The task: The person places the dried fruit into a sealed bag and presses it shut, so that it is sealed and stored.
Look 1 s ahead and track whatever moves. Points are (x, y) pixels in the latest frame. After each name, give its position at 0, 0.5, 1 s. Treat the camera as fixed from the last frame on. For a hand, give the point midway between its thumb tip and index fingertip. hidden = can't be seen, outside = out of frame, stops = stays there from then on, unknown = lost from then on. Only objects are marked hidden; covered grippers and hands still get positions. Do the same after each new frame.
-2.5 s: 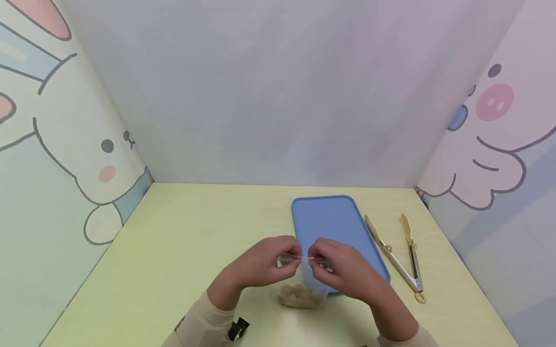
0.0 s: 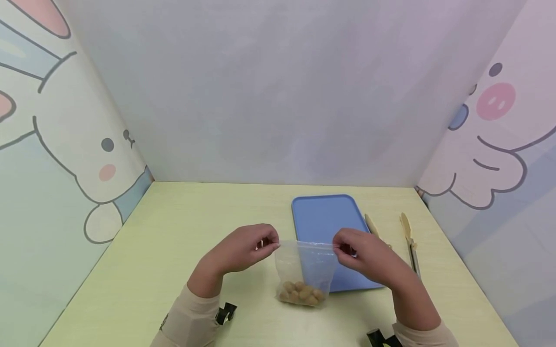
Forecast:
left hand: (276, 250) (269, 264) unknown

